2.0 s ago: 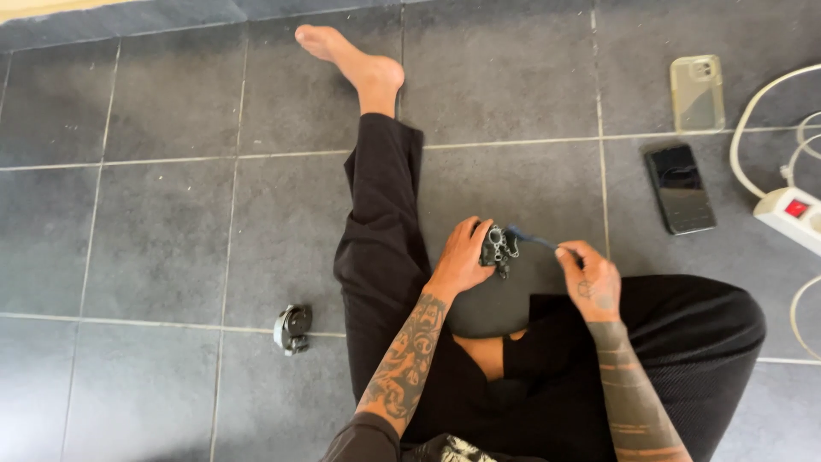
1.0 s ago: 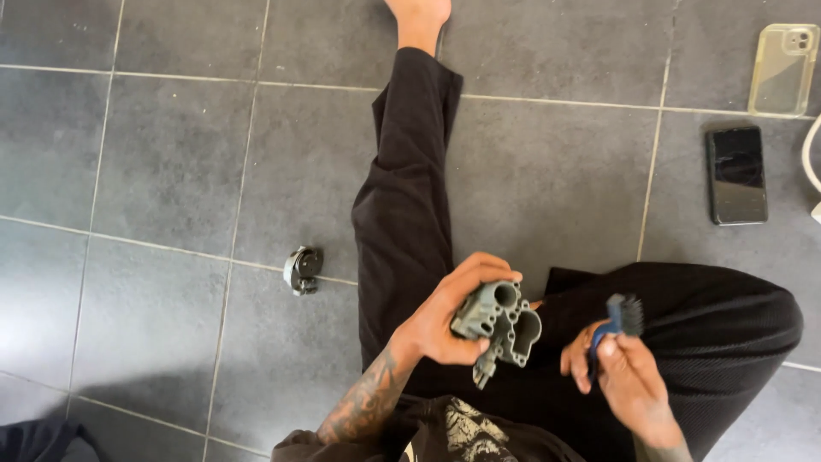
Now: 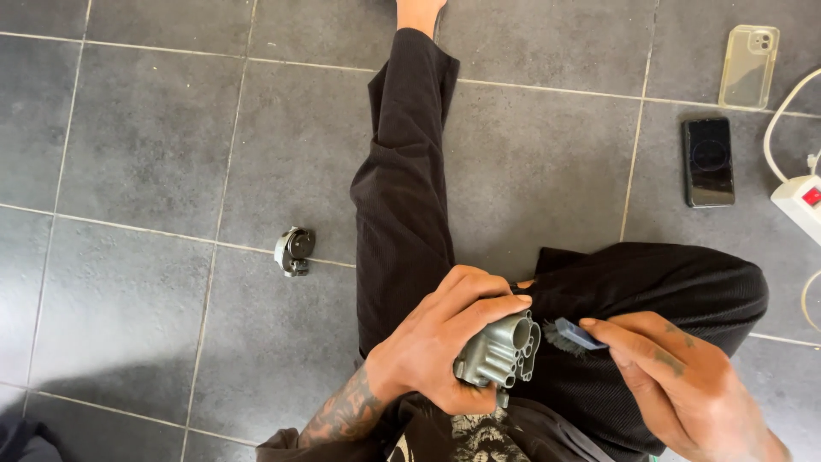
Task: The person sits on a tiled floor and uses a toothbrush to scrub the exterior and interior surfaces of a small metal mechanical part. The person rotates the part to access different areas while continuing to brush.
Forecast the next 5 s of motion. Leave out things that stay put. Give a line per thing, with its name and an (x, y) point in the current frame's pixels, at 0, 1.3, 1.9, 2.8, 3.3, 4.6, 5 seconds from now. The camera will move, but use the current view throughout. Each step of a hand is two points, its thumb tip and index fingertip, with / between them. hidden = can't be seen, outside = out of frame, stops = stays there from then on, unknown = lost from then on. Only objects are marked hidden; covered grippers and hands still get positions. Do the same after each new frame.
grey metal carburetor body: (499, 352) (513, 348) (516, 356) (525, 352) (529, 323) (501, 261) (501, 260)
blue toothbrush: (609, 344) (613, 338) (603, 339) (620, 335) (648, 297) (615, 242) (563, 255)
left hand: (495, 384)/(525, 302) (517, 376)/(535, 298) (523, 381)/(543, 302) (532, 375)/(553, 305) (529, 354)/(556, 274) (502, 240)/(533, 241) (498, 222)/(521, 239)
right hand: (623, 362)/(596, 326) (585, 346)/(573, 309) (582, 349)/(565, 312) (576, 342)/(564, 306) (595, 314)/(593, 283) (568, 243)/(563, 223) (533, 258)/(530, 239)

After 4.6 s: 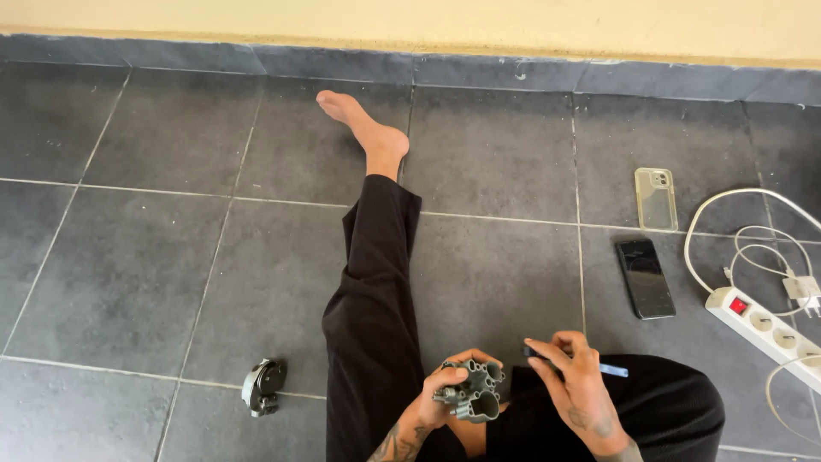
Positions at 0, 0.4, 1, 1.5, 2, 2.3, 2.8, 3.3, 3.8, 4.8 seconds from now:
grey metal carburetor body: (471, 390) (472, 384) (459, 353) (459, 355) (458, 349) (459, 352) (459, 355) (465, 377) (457, 385) (459, 389)
blue toothbrush: (575, 362) (531, 374) (524, 357) (538, 358) (535, 353) (532, 356) (538, 349) (537, 409) (545, 431) (526, 431)
left hand: (468, 369)/(499, 366) (465, 346)/(489, 361) (450, 330)/(467, 324) (450, 336)/(465, 326) (446, 329)/(464, 320) (448, 331)/(466, 322) (451, 332)/(470, 325) (477, 367)/(480, 349) (452, 370)/(474, 351) (453, 378)/(463, 328)
right hand: (533, 364)/(525, 343) (503, 378)/(498, 358) (493, 362)/(492, 349) (506, 357)/(505, 347) (502, 352)/(500, 341) (501, 355)/(500, 346) (501, 353)/(501, 343) (509, 410)/(484, 394) (519, 422)/(504, 398) (510, 426)/(509, 430)

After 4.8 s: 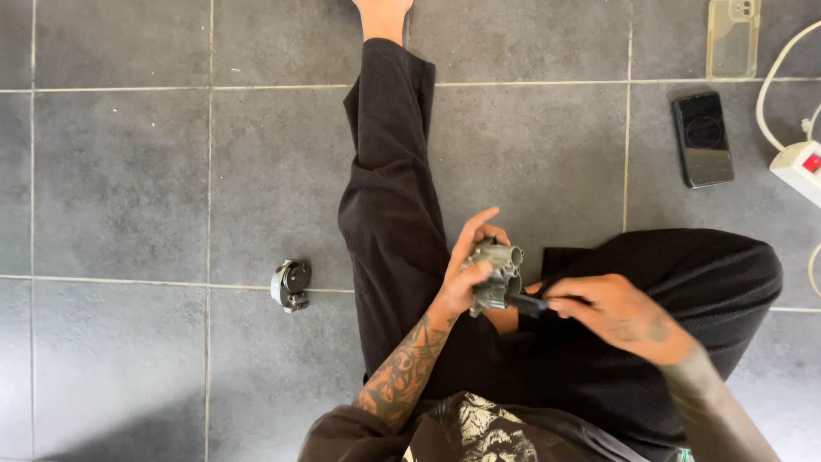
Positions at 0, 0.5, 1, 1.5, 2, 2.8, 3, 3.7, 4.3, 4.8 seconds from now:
grey metal carburetor body: (496, 275) (492, 273) (495, 274) (497, 273) (497, 271) (486, 268) (492, 270) (497, 265) (505, 271) (513, 269)
blue toothbrush: (567, 309) (571, 294) (574, 332) (583, 300) (612, 280) (608, 263) (609, 248) (590, 246) (579, 272) (585, 255)
left hand: (491, 264)/(497, 211) (478, 245)/(503, 216) (486, 243)/(510, 229) (487, 239)/(521, 227) (494, 247)/(515, 232) (477, 234)/(514, 217) (483, 240)/(521, 222) (488, 243)/(520, 214) (509, 270)/(515, 218) (519, 280)/(517, 225)
right hand: (550, 305)/(548, 309) (562, 292)/(553, 280) (554, 324)/(544, 326) (549, 301)/(547, 295) (572, 275)/(577, 282) (585, 264)/(584, 256) (566, 253)/(568, 248) (554, 247)/(552, 243) (541, 270)/(538, 269) (551, 253)/(549, 252)

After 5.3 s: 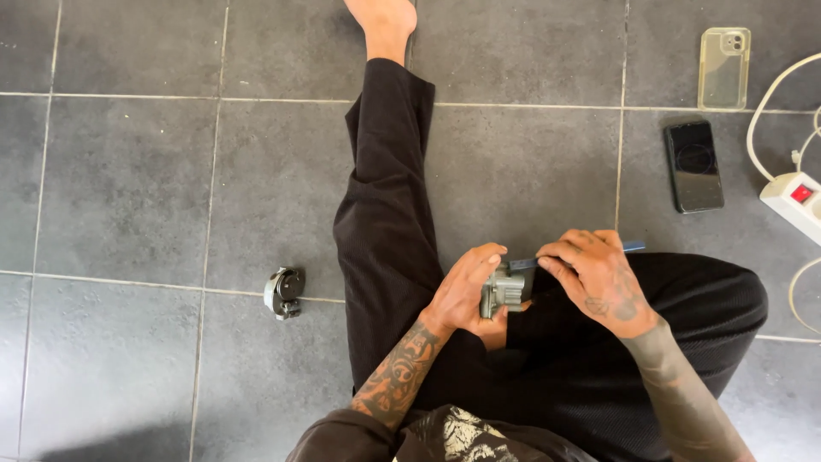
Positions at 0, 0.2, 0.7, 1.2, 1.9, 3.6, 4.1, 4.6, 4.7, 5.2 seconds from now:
grey metal carburetor body: (502, 290) (503, 294) (503, 296) (492, 299) (482, 304) hidden (477, 292) (475, 258) (474, 257) (482, 265)
blue toothbrush: (573, 257) (573, 256) (558, 259) (551, 262) (541, 255) (550, 270) (538, 260) (540, 254) (536, 254) (532, 254)
left hand: (509, 308)/(500, 255) (508, 316)/(499, 259) (505, 313)/(487, 239) (494, 311)/(472, 238) (469, 300)/(452, 219) unknown
right hand: (539, 261)/(538, 258) (543, 263)/(540, 261) (525, 271)/(525, 266) (523, 272)/(521, 267) (515, 267)/(514, 262) (519, 271)/(511, 263) (517, 256)/(518, 253) (520, 252)/(519, 249) (514, 254)/(513, 251) (520, 248)/(519, 245)

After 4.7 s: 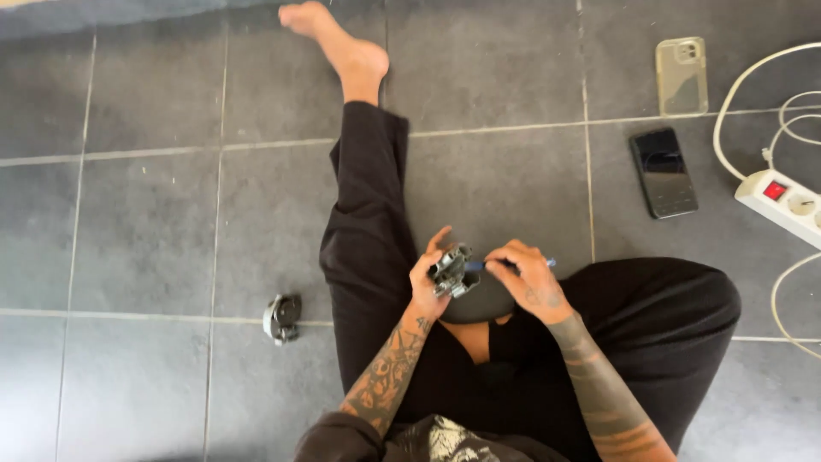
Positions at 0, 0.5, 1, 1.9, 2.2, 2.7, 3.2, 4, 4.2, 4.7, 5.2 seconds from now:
grey metal carburetor body: (454, 272) (463, 279) (460, 280) (440, 272) (443, 275) (437, 274) (434, 271) (453, 283) (452, 287) (461, 293) (461, 304)
blue toothbrush: (509, 264) (504, 265) (508, 267) (497, 276) (515, 261) (507, 265) (493, 276) (498, 335) (527, 290) (538, 304) (531, 319)
left hand: (440, 256)/(449, 228) (452, 262)/(456, 228) (444, 262)/(458, 230) (420, 256)/(444, 231) (422, 258)/(447, 231) (415, 259)/(437, 232) (413, 261)/(434, 232) (435, 277)/(454, 237) (442, 280)/(461, 239) (455, 286)/(471, 242) (456, 300)/(469, 250)
right hand: (488, 266)/(487, 263) (492, 259)/(492, 257) (483, 267)/(484, 264) (473, 271)/(477, 267) (487, 258)/(492, 254) (483, 260)/(486, 256) (475, 277)/(481, 272) (483, 324)/(475, 326) (504, 291)/(495, 283) (509, 291)/(507, 292) (512, 309)/(508, 317)

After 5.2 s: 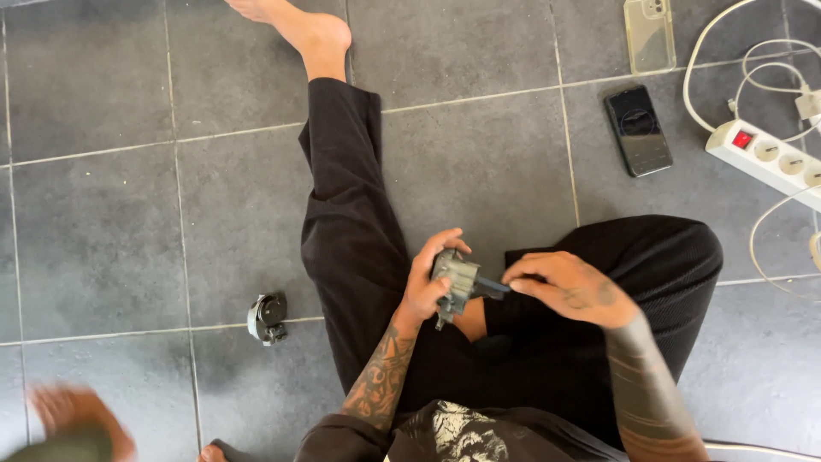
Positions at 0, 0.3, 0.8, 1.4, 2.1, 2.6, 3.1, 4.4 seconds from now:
grey metal carburetor body: (455, 284) (445, 272) (437, 280) (462, 298) (459, 300) (462, 297) (448, 292) (451, 284)
blue toothbrush: (529, 291) (515, 304) (525, 324) (504, 303) (503, 316) (508, 312) (501, 296) (499, 289)
left hand: (451, 280)/(458, 228) (432, 262)/(443, 215) (418, 273)/(423, 221) (458, 294)/(463, 248) (453, 300)/(450, 248) (455, 300)/(455, 242) (429, 288)/(431, 228) (444, 277)/(448, 224)
right hand: (509, 283)/(505, 291) (496, 292)/(493, 290) (508, 301)/(501, 312) (483, 298)/(482, 298) (482, 309)/(482, 312) (485, 306)/(486, 309) (481, 297)/(478, 296) (483, 295)/(482, 297)

